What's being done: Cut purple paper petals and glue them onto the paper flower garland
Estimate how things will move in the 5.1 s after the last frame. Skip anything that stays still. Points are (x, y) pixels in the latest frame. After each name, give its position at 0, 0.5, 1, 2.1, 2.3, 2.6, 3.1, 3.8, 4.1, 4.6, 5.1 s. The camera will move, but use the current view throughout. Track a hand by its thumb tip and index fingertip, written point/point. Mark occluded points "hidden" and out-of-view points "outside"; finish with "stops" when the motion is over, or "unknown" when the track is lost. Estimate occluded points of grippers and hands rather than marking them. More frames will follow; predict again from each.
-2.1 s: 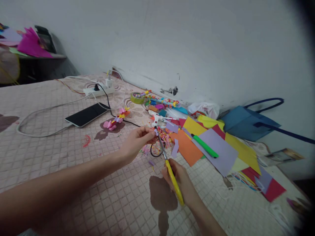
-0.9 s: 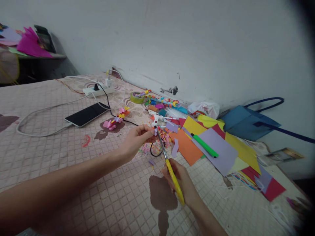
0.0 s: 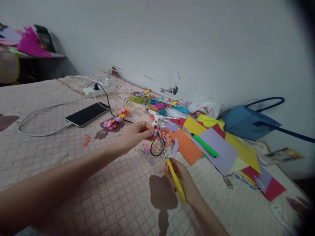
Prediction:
yellow and red handled scissors: (169, 164) (169, 164) (170, 164) (170, 165) (171, 160) (175, 157) (181, 152) (178, 155) (181, 154) (176, 156) (180, 153)
small purple paper petal: (156, 132) (155, 132) (154, 134) (152, 134) (153, 137) (162, 148) (164, 157) (165, 166) (166, 162) (164, 163) (163, 156)
left hand: (156, 131)/(153, 133) (156, 131)/(153, 133) (155, 133)/(151, 134) (154, 134)/(150, 135) (156, 137)/(152, 138) (165, 148)/(159, 149) (167, 156)/(161, 157) (167, 167)/(162, 168) (168, 164)/(162, 164) (167, 164)/(161, 165) (166, 157)/(161, 157)
right hand: (161, 167)/(165, 172) (160, 167)/(165, 172) (164, 166)/(168, 176) (162, 168)/(167, 174) (167, 164)/(168, 172) (172, 159)/(169, 167) (170, 158)/(172, 162) (166, 162)/(170, 161) (170, 158)/(172, 160) (164, 162)/(168, 161) (171, 157)/(171, 162)

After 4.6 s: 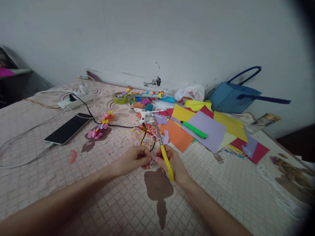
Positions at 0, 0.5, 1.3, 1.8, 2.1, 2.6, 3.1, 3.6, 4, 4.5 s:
yellow and red handled scissors: (163, 149) (166, 146) (161, 153) (160, 152) (159, 154) (156, 159) (161, 153) (166, 146) (166, 148) (160, 152)
small purple paper petal: (153, 159) (150, 153) (143, 144) (142, 141) (141, 140) (138, 135) (143, 142) (151, 150) (153, 153) (141, 142)
left hand: (155, 160)/(151, 162) (152, 154)/(148, 155) (146, 146)/(142, 146) (144, 143)/(143, 141) (142, 141)/(139, 141) (138, 135)/(136, 136) (144, 141)/(142, 142) (152, 150)/(149, 152) (154, 156)/(151, 155) (142, 142)/(139, 144)
right hand: (153, 158)/(158, 156) (158, 152)/(160, 156) (157, 155)/(156, 161) (156, 154)/(158, 163) (153, 159)/(156, 164) (148, 164)/(154, 167) (151, 158)/(156, 160) (152, 153)/(158, 151) (153, 154)/(158, 154) (152, 157)/(156, 162)

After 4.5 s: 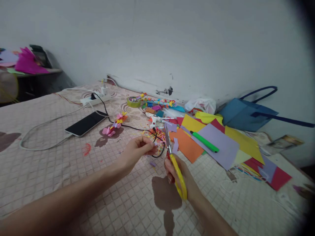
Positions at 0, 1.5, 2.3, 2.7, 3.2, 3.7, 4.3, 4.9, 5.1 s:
yellow and red handled scissors: (172, 157) (165, 165) (174, 155) (175, 155) (177, 153) (179, 152) (182, 151) (180, 152) (180, 153)
small purple paper petal: (155, 144) (149, 137) hidden hidden hidden hidden hidden hidden hidden
small folded purple paper piece: (153, 164) (153, 164) (153, 164) (153, 164) hidden hidden (167, 160) (166, 161) (166, 162)
left hand: (156, 144)/(153, 146) (150, 136)/(147, 139) (135, 134)/(134, 137) (134, 133)/(135, 132) (156, 166)/(155, 168) (155, 162)/(154, 165) (171, 158)/(168, 157) (170, 164)/(163, 166) (169, 165)/(163, 167)
right hand: (164, 160)/(167, 167) (157, 170)/(163, 174) (166, 158)/(172, 165) (167, 158)/(173, 164) (170, 156)/(175, 163) unknown

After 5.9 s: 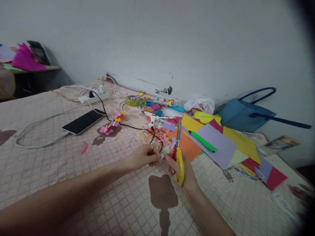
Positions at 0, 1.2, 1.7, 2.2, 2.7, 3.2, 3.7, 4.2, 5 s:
yellow and red handled scissors: (178, 151) (166, 162) stops
small folded purple paper piece: (162, 157) (152, 133) (152, 132) (154, 133) (152, 133) stops
left hand: (165, 158)/(159, 160) (154, 133)/(151, 136) (154, 133)/(151, 136) (156, 133)/(153, 136) (154, 135)/(151, 136) stops
right hand: (165, 157)/(170, 157) (158, 164)/(164, 170) (159, 163)/(163, 170) (159, 163)/(164, 169) (159, 164)/(164, 170) stops

